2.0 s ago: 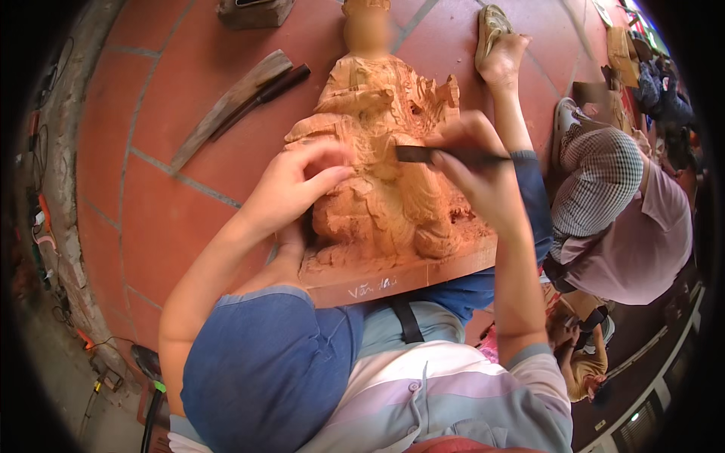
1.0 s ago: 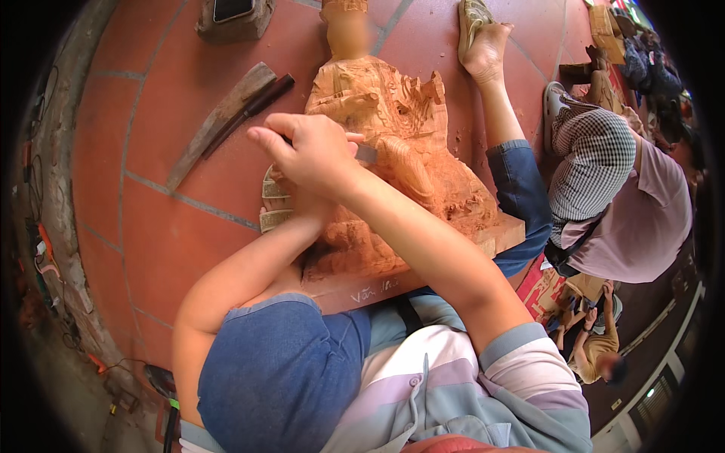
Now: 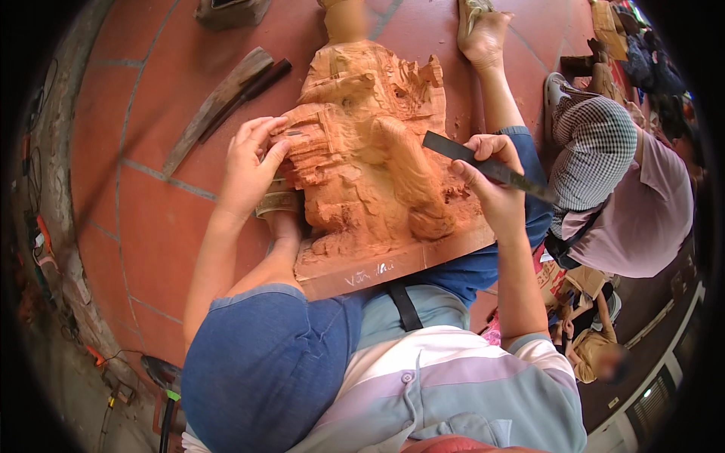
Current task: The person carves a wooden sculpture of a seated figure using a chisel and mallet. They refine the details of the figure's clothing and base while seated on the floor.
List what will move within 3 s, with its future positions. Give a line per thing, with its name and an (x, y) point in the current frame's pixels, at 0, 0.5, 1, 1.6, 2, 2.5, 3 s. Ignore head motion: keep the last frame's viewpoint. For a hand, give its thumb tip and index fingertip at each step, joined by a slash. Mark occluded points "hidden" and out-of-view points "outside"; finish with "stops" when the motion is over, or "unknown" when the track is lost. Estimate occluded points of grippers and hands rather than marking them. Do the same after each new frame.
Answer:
flat dark steel chisel: (487, 166) (466, 222) (433, 198) (438, 199) (444, 229) (448, 198) (488, 201)
left hand: (285, 142)/(283, 123) (287, 139)/(288, 122) (302, 139)/(297, 113) (301, 135)/(296, 111) (301, 137)/(297, 113) (299, 136)/(295, 111) (295, 137)/(292, 114)
right hand: (455, 166)/(480, 161) (440, 195)/(444, 188) (416, 171)/(422, 172) (421, 176)/(426, 171) (427, 196)/(430, 197) (421, 171)/(431, 177) (443, 182)/(452, 184)

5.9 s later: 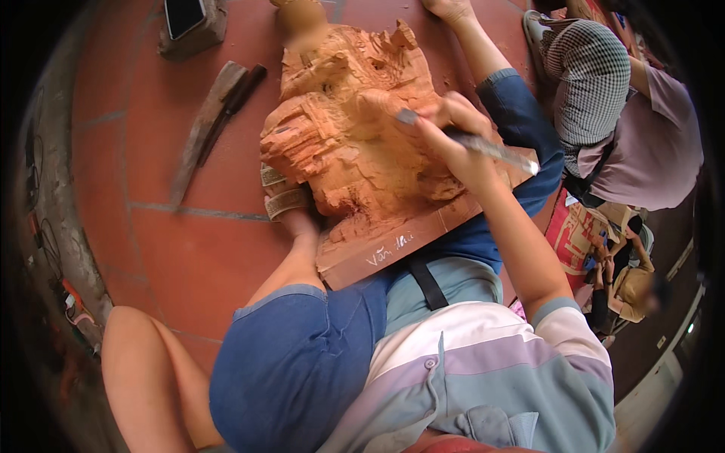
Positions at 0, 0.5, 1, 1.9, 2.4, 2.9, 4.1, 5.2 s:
carved wooden statue of a seated figure: (365, 130) (365, 130) (365, 130) (372, 130) (372, 130) (373, 131) (372, 127) (353, 98)
flat dark steel chisel: (469, 142) (484, 133) (466, 131) (477, 109) (491, 126) (542, 159) (517, 130) (590, 186)
right hand: (420, 123)/(438, 131) (430, 122)/(449, 131) (425, 113)/(440, 123) (432, 108)/(450, 119) (442, 119)/(453, 129) (508, 138)/(515, 147) (524, 118)/(498, 108) (600, 181)/(554, 171)

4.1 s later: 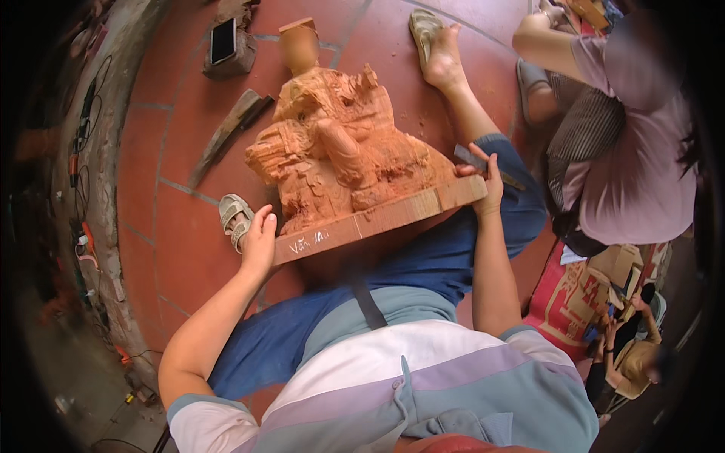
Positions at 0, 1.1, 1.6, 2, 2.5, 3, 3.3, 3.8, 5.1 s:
carved wooden statue of a seated figure: (338, 153) (329, 129) (425, 160) (293, 162) (265, 187) (280, 191) (285, 204) (286, 185) (280, 192)
flat dark steel chisel: (489, 169) (474, 175) (406, 242) (438, 60) (263, 66) (311, 68) (334, 79) (328, 65) (345, 193)
left hand: (272, 214)/(270, 206) (232, 202)/(243, 204) (252, 224)/(300, 199) (128, 246)/(173, 232) (125, 264)/(164, 256) (132, 219)/(162, 229) (135, 207)/(162, 221) (139, 203)/(162, 208) (363, 244)/(305, 221)
right hand: (496, 156)/(470, 147) (448, 151)/(399, 153) (380, 223)/(341, 206) (412, 57)/(388, 53) (267, 70)/(264, 71) (330, 81)/(326, 84) (350, 94)/(345, 98) (342, 89)/(338, 88) (315, 215)/(310, 204)

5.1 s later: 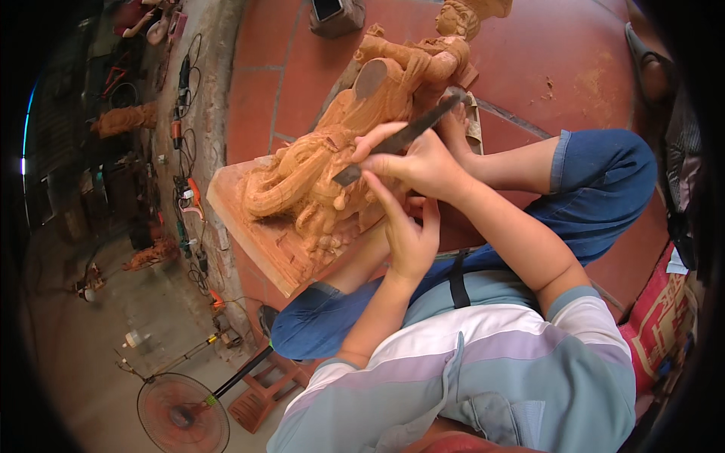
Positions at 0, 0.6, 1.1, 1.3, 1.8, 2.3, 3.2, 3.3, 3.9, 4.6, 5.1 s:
flat dark steel chisel: (399, 139) (402, 128) (402, 147) (407, 113) (379, 112) (371, 130) (425, 103) (421, 112) (409, 127) (382, 111) (332, 131)
left hand: (431, 197)/(364, 169) (422, 191)/(354, 163) (421, 200)/(352, 168) (421, 191)/(349, 157) (418, 184)/(340, 160) (414, 186)/(331, 164) (429, 205)/(353, 169) (428, 207)/(351, 174) (422, 188)/(353, 154) (417, 195)/(351, 159) (410, 195)/(366, 161)
right hand: (366, 162)/(362, 151) (373, 160)/(369, 159) (370, 165)/(366, 164) (369, 148)/(365, 148) (353, 155)/(349, 154) (349, 161)/(343, 159) (381, 123)/(379, 114) (380, 130)/(378, 121) (373, 153)/(364, 154) (346, 153)/(342, 151) (319, 170)/(318, 168)

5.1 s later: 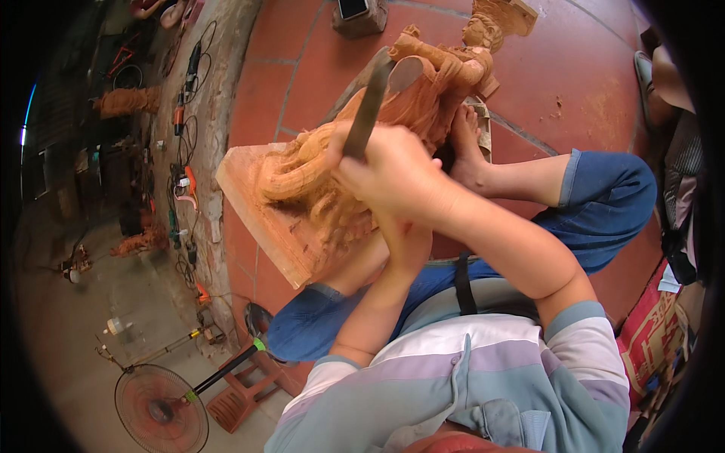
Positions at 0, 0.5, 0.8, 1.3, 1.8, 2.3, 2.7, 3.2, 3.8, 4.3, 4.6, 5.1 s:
flat dark steel chisel: (365, 119) (409, 79) (390, 85) (347, 105) (390, 97) (446, 132) (421, 132) (415, 156) (435, 161) (445, 137) (444, 134) (432, 142)
left hand: (433, 193)/(391, 155) (429, 179)/(370, 137) (423, 190)/(365, 150) (424, 191)/(352, 156) (427, 191)/(366, 152) (437, 195)/(379, 156) (431, 206)/(384, 168) (430, 208)/(376, 170) (425, 194)/(366, 161) (437, 199)/(383, 160) (434, 198)/(380, 155) (436, 195)/(370, 161)
right hand: (346, 157)/(345, 155) (375, 126)/(368, 122) (363, 132)/(357, 130) (339, 151)/(332, 149) (368, 141)/(357, 135) (395, 159)/(393, 160) (374, 164)/(367, 163) (372, 174)/(374, 180) (387, 171)/(387, 177) (400, 159)/(399, 159) (402, 148)/(398, 152) (393, 159)/(389, 159)

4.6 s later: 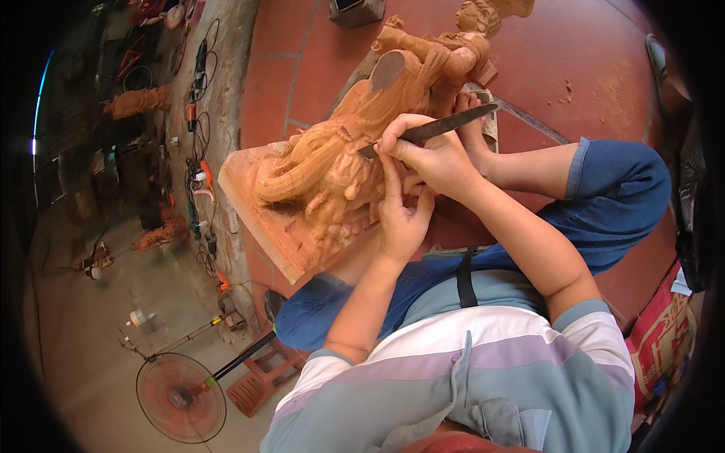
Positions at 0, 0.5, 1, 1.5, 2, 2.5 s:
flat dark steel chisel: (429, 130) (417, 140) (425, 153) (434, 126) (392, 148) (407, 134)
left hand: (429, 193)/(371, 153) (429, 191)/(360, 161) (434, 200)/(358, 166) (434, 185)/(381, 143) (375, 273)/(375, 271) outside
right hand: (388, 147)/(383, 152) (378, 160)/(374, 161) (381, 168)/(377, 169) (400, 140)/(390, 138) (371, 161)/(370, 158) (366, 157)/(366, 154)

